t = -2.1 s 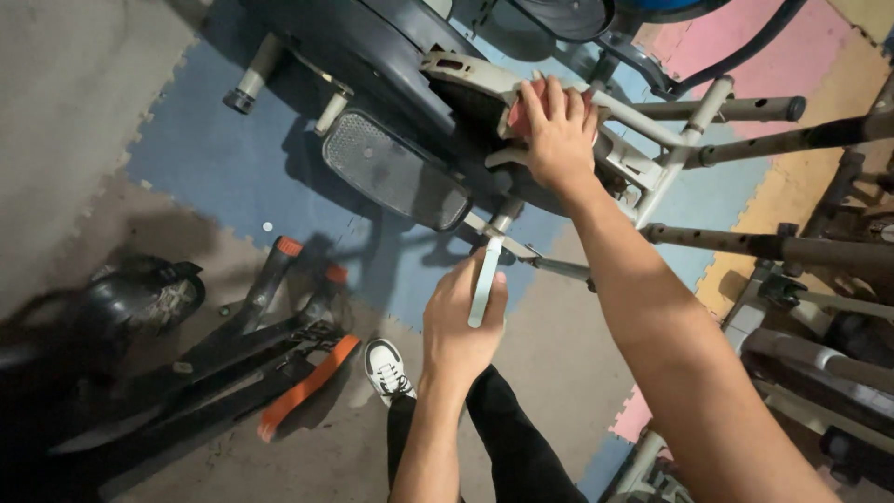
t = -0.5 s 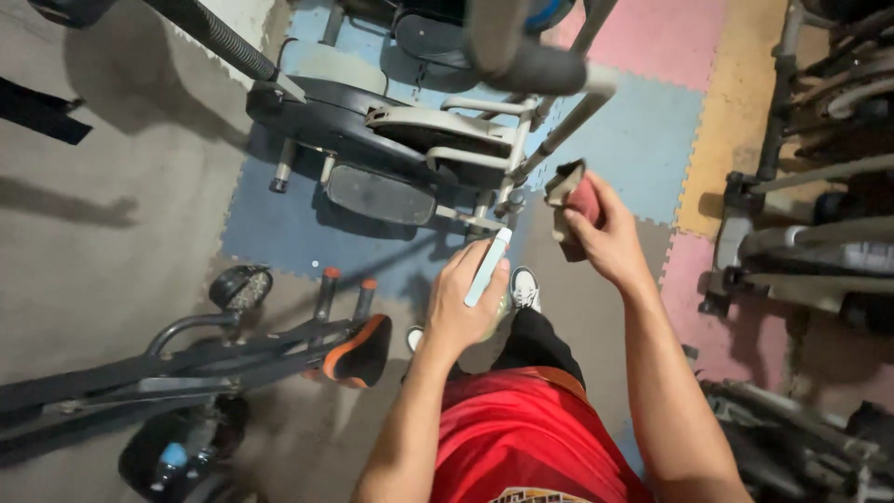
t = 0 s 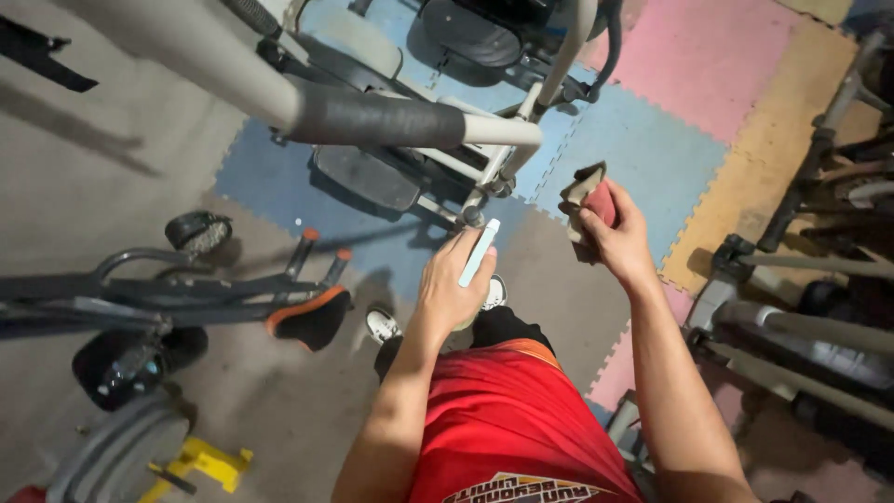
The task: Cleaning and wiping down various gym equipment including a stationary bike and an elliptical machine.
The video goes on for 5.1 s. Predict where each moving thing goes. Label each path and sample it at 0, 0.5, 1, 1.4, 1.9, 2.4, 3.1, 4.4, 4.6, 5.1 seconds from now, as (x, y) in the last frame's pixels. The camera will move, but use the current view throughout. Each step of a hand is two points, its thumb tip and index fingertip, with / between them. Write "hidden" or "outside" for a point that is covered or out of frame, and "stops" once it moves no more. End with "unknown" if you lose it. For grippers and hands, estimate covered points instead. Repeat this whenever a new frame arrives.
pale green spray bottle: (476, 261) (442, 272) (442, 265) (427, 271) (415, 284) (401, 339) (395, 368) (380, 371) stops
red sponge with brown rag: (590, 207) (510, 144) (491, 154) (472, 113) (474, 187) (442, 185) (265, 214) (315, 213) (220, 211) (220, 204)
left hand: (490, 249)/(488, 236) (456, 259)/(450, 236) (453, 250)/(448, 228) (439, 255)/(432, 235) (417, 261)/(407, 245) (395, 317)/(383, 300) (386, 340)/(359, 317) (372, 346)/(345, 321) (370, 350)/(345, 324) (368, 353)/(342, 326)
right hand: (584, 212)/(594, 181) (491, 160)/(508, 107) (480, 154)/(486, 135) (467, 127)/(460, 92) (460, 203)/(452, 173) (440, 207)/(404, 174) (284, 239)/(231, 188) (320, 239)/(265, 175) (214, 247)/(159, 184) (210, 248)/(204, 224)

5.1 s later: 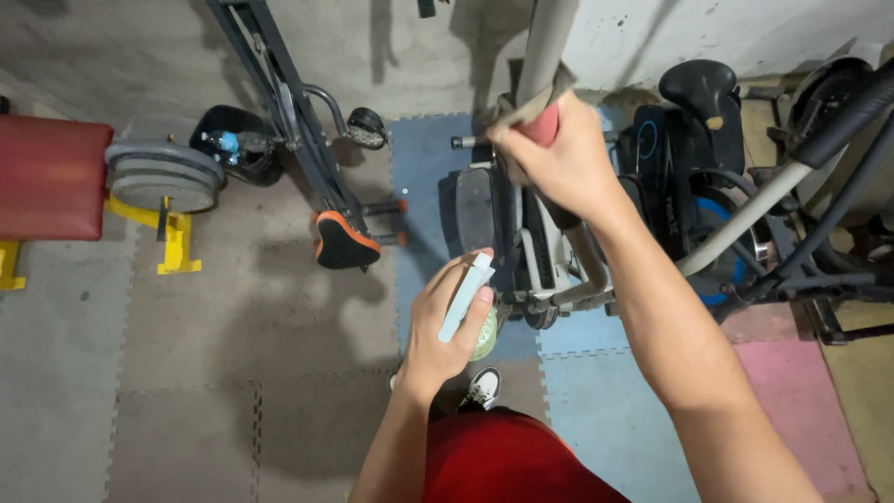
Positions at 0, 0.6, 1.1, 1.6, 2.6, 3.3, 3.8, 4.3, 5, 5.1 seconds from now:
pale green spray bottle: (468, 305) (470, 307) (520, 328) (503, 349) (549, 357) (559, 371) (567, 380) (605, 401) (609, 425) (608, 433)
red sponge with brown rag: (534, 122) (539, 100) (630, 277) (632, 252) (563, 272) (567, 294) (565, 312) (638, 372) (612, 356) (601, 352)
left hand: (485, 286)/(485, 254) (488, 289)/(487, 259) (542, 321)/(549, 298) (523, 344)/(527, 326) (565, 343)/(560, 327) (574, 360)/(566, 345) (582, 371)/(576, 353) (619, 386)/(609, 381) (620, 412)/(607, 406) (619, 420)/(606, 416)
right hand: (496, 131)/(509, 117) (525, 117)/(558, 87) (605, 274)/(633, 251) (615, 250)/(645, 227) (550, 274)/(584, 234) (573, 291)/(579, 269) (563, 307)/(560, 302) (641, 376)/(636, 370) (619, 348)/(611, 347) (615, 343)/(603, 340)

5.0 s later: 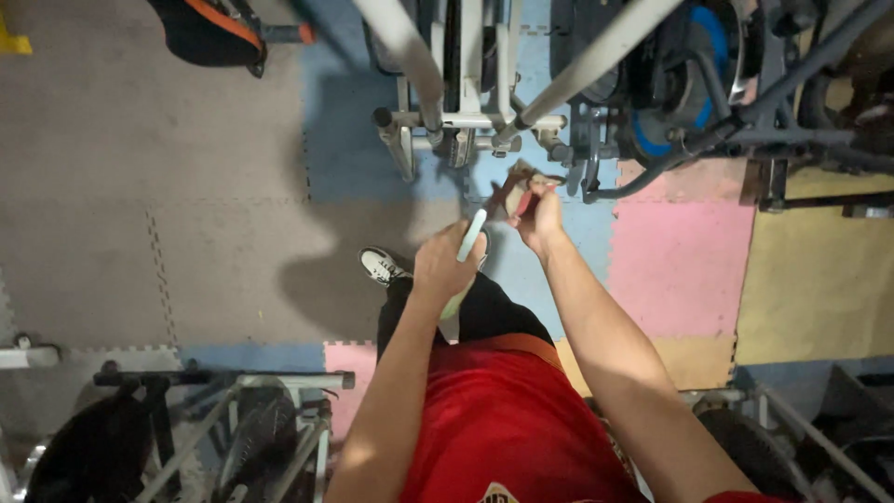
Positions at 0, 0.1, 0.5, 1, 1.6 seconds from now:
pale green spray bottle: (467, 250) (464, 259) (456, 264) (445, 274) (439, 280)
red sponge with brown rag: (521, 191) (511, 186) (508, 204) (510, 171) (526, 159)
left hand: (482, 237)/(473, 231) (479, 246)/(469, 242) (465, 253)/(458, 248) (459, 268)/(454, 257) (450, 276)/(447, 262)
right hand: (532, 183)/(523, 181) (529, 177)/(518, 173) (520, 199)/(509, 199) (497, 183)/(520, 166) (512, 157)/(532, 152)

